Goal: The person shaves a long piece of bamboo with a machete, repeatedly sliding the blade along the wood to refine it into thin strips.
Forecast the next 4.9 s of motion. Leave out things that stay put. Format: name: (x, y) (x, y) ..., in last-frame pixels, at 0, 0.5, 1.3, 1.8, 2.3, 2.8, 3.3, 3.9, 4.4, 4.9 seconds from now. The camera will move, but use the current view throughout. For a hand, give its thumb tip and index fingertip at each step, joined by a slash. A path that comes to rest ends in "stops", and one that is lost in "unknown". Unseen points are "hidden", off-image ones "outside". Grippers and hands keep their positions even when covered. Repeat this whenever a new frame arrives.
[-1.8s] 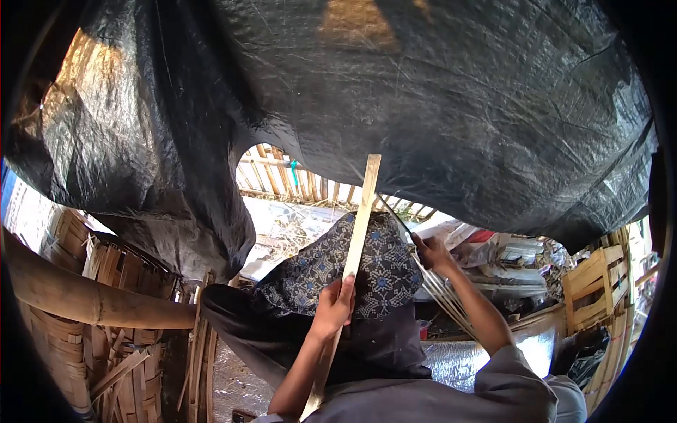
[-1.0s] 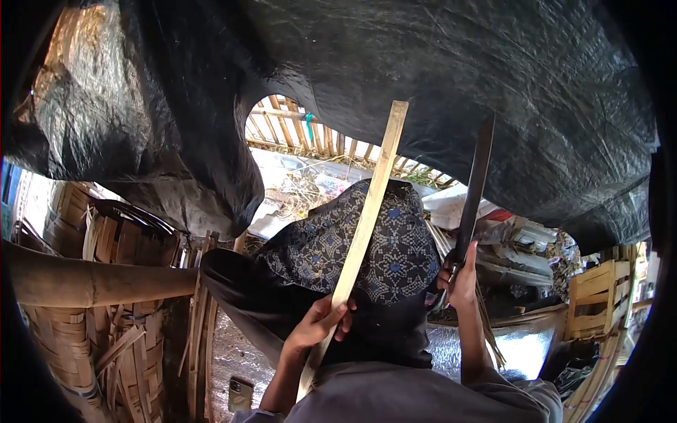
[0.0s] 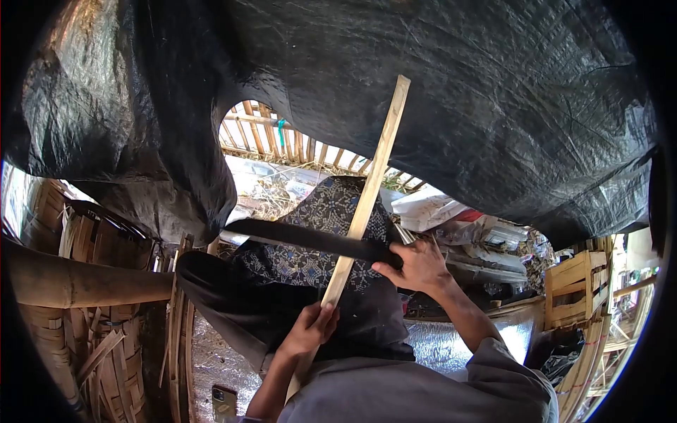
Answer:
long flat bamboo strip: (359, 224) (358, 223) (361, 226) (362, 209) (352, 215) (337, 210) (332, 212) (328, 211) (330, 217) (330, 218)
dark-bladed machete: (319, 241) (351, 183) (316, 245) (330, 211) (305, 255) (287, 250) (295, 222) (288, 247) (303, 237) (313, 243)
left hand: (333, 302)/(337, 320) (340, 289)/(342, 309) (346, 287)/(342, 290) (346, 270)/(341, 261) (340, 272)/(341, 283) (321, 263)/(330, 292) (313, 267)/(322, 298) (311, 251)/(322, 279) (311, 275)/(320, 303) (310, 280)/(320, 307)
right hand: (375, 270)/(393, 251) (396, 224)/(406, 224) (379, 267)/(398, 250) (379, 234)/(400, 216) (364, 265)/(390, 248) (353, 265)/(382, 251) (355, 252)/(373, 240) (354, 263)/(371, 241) (360, 262)/(376, 245) (375, 254)/(390, 245)

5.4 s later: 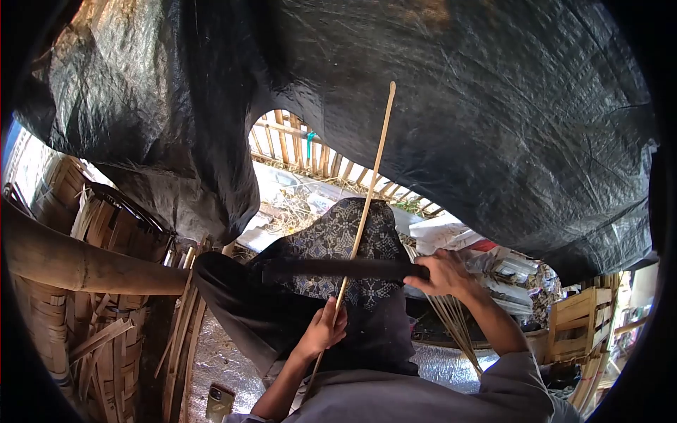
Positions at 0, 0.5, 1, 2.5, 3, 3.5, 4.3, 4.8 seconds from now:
long flat bamboo strip: (359, 237) (361, 236) (368, 244) (378, 249) (365, 244) (364, 245) (376, 241) (376, 243)
dark-bladed machete: (347, 269) (357, 281) (326, 302) (329, 280) (342, 263) (344, 254) (349, 249) (365, 213)
left hand: (331, 295)/(337, 322) (335, 300)/(341, 321) (345, 303)/(352, 309) (352, 297)/(361, 309) (337, 288)/(354, 294) (321, 337)/(327, 353) (341, 322)/(345, 338) (349, 316)/(349, 332)
right hand: (407, 275)/(419, 266) (410, 289)/(424, 268) (380, 314)/(401, 294) (382, 320)/(389, 300) (382, 290)/(407, 278) (380, 285)/(403, 274) (389, 268)/(418, 254) (395, 242)/(423, 246)

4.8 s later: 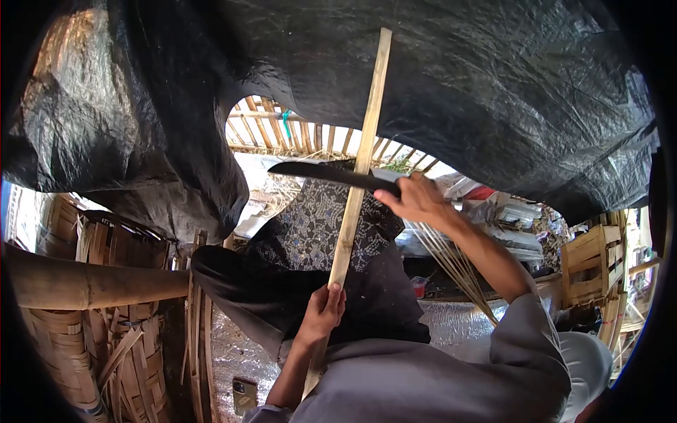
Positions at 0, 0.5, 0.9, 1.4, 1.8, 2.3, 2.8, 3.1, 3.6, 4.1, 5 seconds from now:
long flat bamboo strip: (354, 203) (354, 193) (358, 180) (351, 179) (348, 181) (340, 192) (339, 190) (334, 190) (340, 190) (344, 181) (348, 187)
dark-bladed machete: (338, 176) (329, 209) (319, 221) (314, 213) (325, 186) (319, 154) (311, 202) (307, 187) (322, 171) (317, 209) (333, 174)
left hand: (339, 282)/(344, 299) (338, 284)/(342, 304) (337, 283)/(342, 301) (335, 278)/(338, 292) (339, 243)/(338, 255) (335, 248)/(336, 261) (331, 255)/(335, 267) (330, 248)/(333, 264) (335, 253)/(339, 270) (333, 256)/(339, 272) (341, 242)/(338, 256)
right hand: (373, 198)/(407, 200) (364, 225)/(397, 210) (359, 226)/(395, 203) (353, 228)/(388, 207) (357, 202)/(395, 197) (352, 183)/(389, 186) (352, 216)/(389, 201) (345, 205)/(382, 195) (355, 188)/(391, 197) (359, 225)/(388, 206) (372, 190)/(399, 180)

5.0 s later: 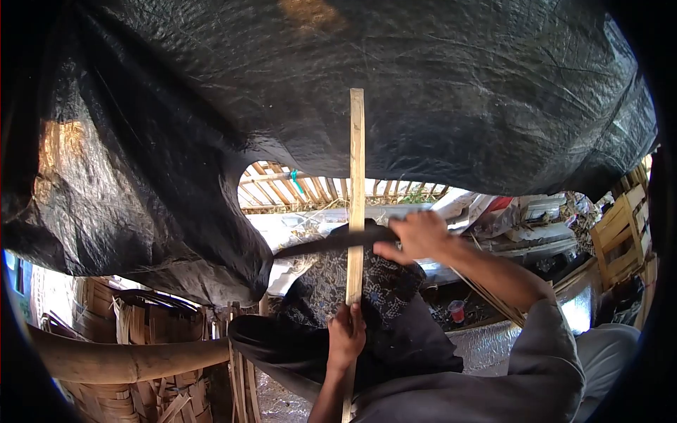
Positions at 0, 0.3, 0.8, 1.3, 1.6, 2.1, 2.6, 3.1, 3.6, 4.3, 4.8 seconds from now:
long flat bamboo strip: (355, 250) (354, 249) (352, 248) (350, 247) (347, 247) (341, 255) (347, 258) (372, 259) (375, 261) (375, 254) (370, 257)
dark-bladed machete: (338, 241) (334, 258) (338, 241) (340, 201) (341, 167) (345, 149) (375, 248) (371, 271) (373, 268) (382, 189) (354, 215)
left hand: (357, 303)/(358, 314) (357, 304)/(358, 315) (356, 302)/(357, 315) (357, 299)/(358, 313) (354, 304)/(355, 316) (346, 324)/(347, 334) (345, 321)/(357, 324) (340, 333)/(349, 342) (355, 362)/(363, 373) (365, 329)/(370, 339) (369, 326)/(372, 334)
right hand: (377, 250)/(404, 230) (377, 261)/(401, 239) (378, 245)/(400, 226) (374, 212)/(403, 207) (374, 184)/(405, 199) (380, 163)/(411, 186) (412, 277)/(422, 278) (406, 300)/(413, 294) (405, 301)/(417, 302) (417, 223)/(439, 231) (394, 228)/(422, 231)

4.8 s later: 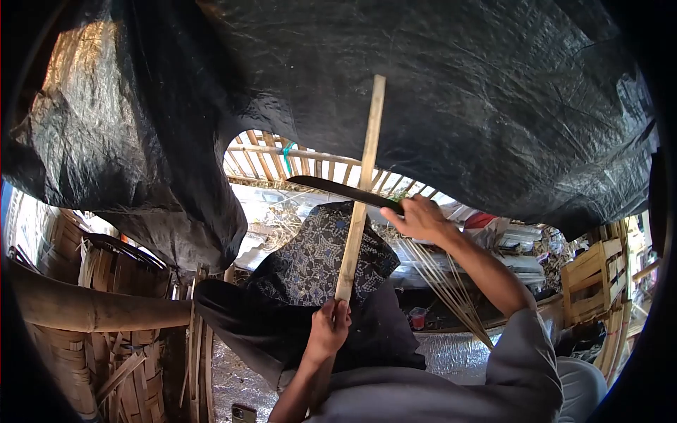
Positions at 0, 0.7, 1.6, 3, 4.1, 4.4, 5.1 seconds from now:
long flat bamboo strip: (354, 235) (359, 233) (352, 233) (345, 232) (345, 241) stops
dark-bladed machete: (347, 191) (317, 266) (313, 255) (314, 254) (315, 227) (316, 234) (315, 222)
left hand: (342, 304)/(343, 314) (342, 310)/(345, 322) (339, 304)/(341, 315) (333, 309)/(339, 325) (335, 305)/(341, 322) (333, 307)/(338, 323) (333, 311)/(339, 327)
right hand: (383, 211)/(408, 220) (360, 272)/(390, 255) (358, 263)/(389, 258) (353, 259)/(388, 246) (355, 247)/(388, 251) (350, 253)/(384, 248) (353, 231)/(385, 228)

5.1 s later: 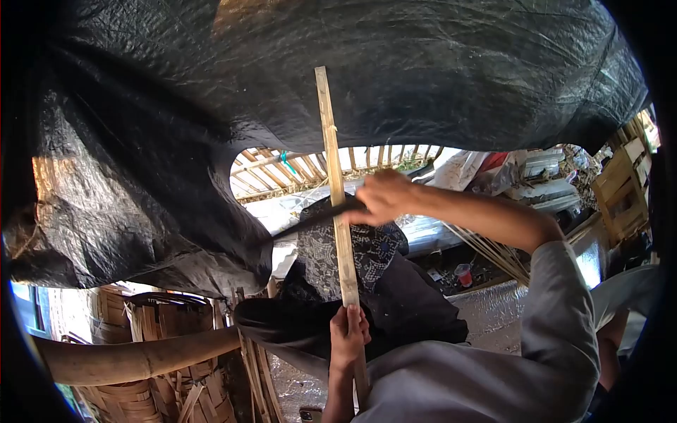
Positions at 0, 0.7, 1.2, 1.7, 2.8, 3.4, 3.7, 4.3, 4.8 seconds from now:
long flat bamboo strip: (342, 233) (337, 233) (336, 222) stops
dark-bladed machete: (310, 223) (306, 191) (304, 241) (305, 242) (305, 248) (315, 234) (315, 227) (318, 209) (324, 238)
left hand: (351, 304)/(363, 317) (346, 304)/(359, 318) (347, 301)/(358, 315) (333, 293)/(362, 298) (347, 261)/(344, 261) (346, 260)/(348, 266) stops
right hand: (348, 221)/(382, 206) (340, 201)/(379, 196) (344, 236)/(380, 218) (345, 247)/(379, 226) (343, 247)/(376, 221) (353, 236)/(383, 217) (352, 228)/(384, 212) (357, 218)/(391, 208) (359, 228)/(393, 210)

